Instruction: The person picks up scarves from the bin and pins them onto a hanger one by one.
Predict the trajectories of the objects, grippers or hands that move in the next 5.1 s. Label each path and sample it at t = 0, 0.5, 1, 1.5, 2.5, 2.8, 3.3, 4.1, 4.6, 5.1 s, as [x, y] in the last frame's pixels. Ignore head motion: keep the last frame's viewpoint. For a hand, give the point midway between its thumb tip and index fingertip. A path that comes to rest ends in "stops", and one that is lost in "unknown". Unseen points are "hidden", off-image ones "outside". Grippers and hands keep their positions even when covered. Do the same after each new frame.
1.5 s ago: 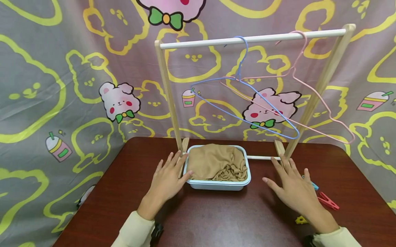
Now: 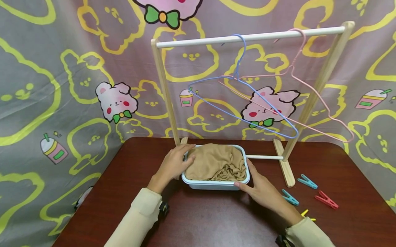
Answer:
left hand: [195, 151] [199, 151] [202, 152] [203, 154] [203, 151] [203, 151] [195, 150] [198, 153] [200, 153] [199, 146]

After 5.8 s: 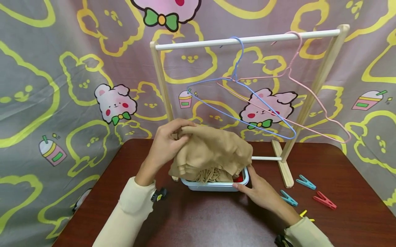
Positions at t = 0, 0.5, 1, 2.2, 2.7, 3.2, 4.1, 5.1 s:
tan fringed scarf: [211, 153] [204, 141] [202, 137] [199, 138] [200, 139] [199, 140] [197, 141] [195, 142]
blue wire hanger: [238, 99] [238, 99] [238, 99] [238, 99] [238, 100] [238, 99] [238, 100] [247, 106]
left hand: [192, 130] [185, 115] [182, 109] [180, 110] [182, 111] [183, 112] [181, 113] [180, 114]
right hand: [239, 171] [240, 171] [240, 170] [272, 126] [270, 112] [264, 116] [256, 115] [273, 125]

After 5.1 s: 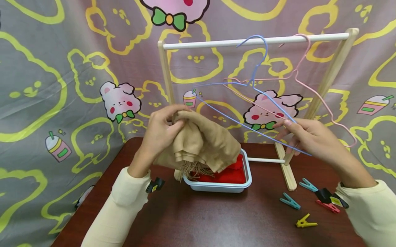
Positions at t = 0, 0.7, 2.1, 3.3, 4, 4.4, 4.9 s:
tan fringed scarf: [200, 142] [207, 136] [225, 135] [226, 142] [225, 142] [228, 143] [224, 143]
blue wire hanger: [252, 107] [250, 125] [234, 148] [239, 147] [237, 148] [239, 147] [238, 142]
left hand: [186, 114] [188, 103] [196, 96] [201, 103] stops
right hand: [279, 127] [277, 142] [265, 167] [273, 166] [271, 169] [277, 167] [276, 165]

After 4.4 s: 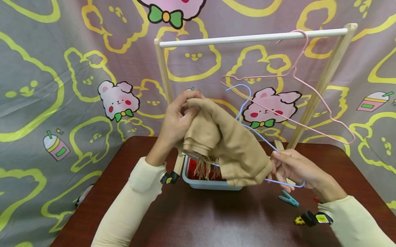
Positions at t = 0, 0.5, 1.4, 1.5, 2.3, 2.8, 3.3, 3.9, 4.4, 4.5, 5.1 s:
tan fringed scarf: [225, 141] [221, 141] [221, 142] [219, 145] [223, 144] [227, 147] [219, 147] [219, 146] [221, 143] [220, 142] [219, 149]
blue wire hanger: [237, 145] [236, 141] [234, 144] [234, 145] [234, 146] [235, 145] [234, 148] [238, 142] [240, 132] [241, 131] [237, 132]
left hand: [201, 101] [201, 101] [205, 103] [207, 104] [199, 100] [201, 104] [211, 106] [216, 109] [211, 109] [205, 105] [201, 104]
right hand: [274, 165] [274, 163] [270, 162] [270, 162] [268, 164] [269, 163] [271, 166] [276, 163] [277, 157] [277, 155] [273, 152]

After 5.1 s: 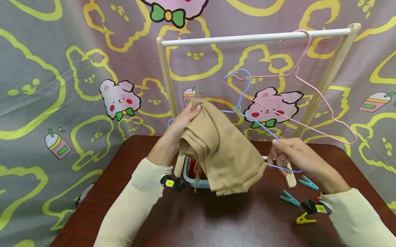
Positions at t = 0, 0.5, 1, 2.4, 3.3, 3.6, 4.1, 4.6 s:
tan fringed scarf: [220, 149] [223, 146] [235, 142] [230, 153] [226, 150] [233, 150] [247, 152] [245, 154]
blue wire hanger: [238, 132] [248, 115] [258, 101] [243, 110] [233, 101] [236, 101] [250, 102] [254, 103]
left hand: [203, 103] [198, 113] [196, 127] [222, 126] [271, 138] [261, 136] [222, 127] [224, 130]
right hand: [275, 152] [287, 140] [297, 132] [289, 130] [280, 123] [285, 121] [302, 120] [308, 121]

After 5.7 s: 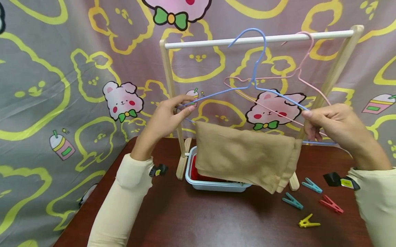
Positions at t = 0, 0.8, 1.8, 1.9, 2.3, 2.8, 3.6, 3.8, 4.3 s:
tan fringed scarf: [246, 155] [244, 161] [236, 155] [236, 155] [234, 154] [235, 154] [236, 154] stops
blue wire hanger: [255, 108] [250, 113] [242, 110] [241, 110] [239, 109] [240, 109] [241, 109] [242, 109] [247, 109]
light blue clothespin: [312, 186] [312, 186] [312, 186] [312, 186] [312, 186] [312, 185] [307, 175] [303, 169] [265, 152]
left hand: [195, 105] [192, 112] [180, 108] [179, 108] [177, 108] [177, 108] [178, 107] [179, 108] [182, 108]
right hand: [308, 124] [304, 123] [307, 163] [307, 167] [306, 178] [305, 184] [304, 173] [301, 169] [266, 151]

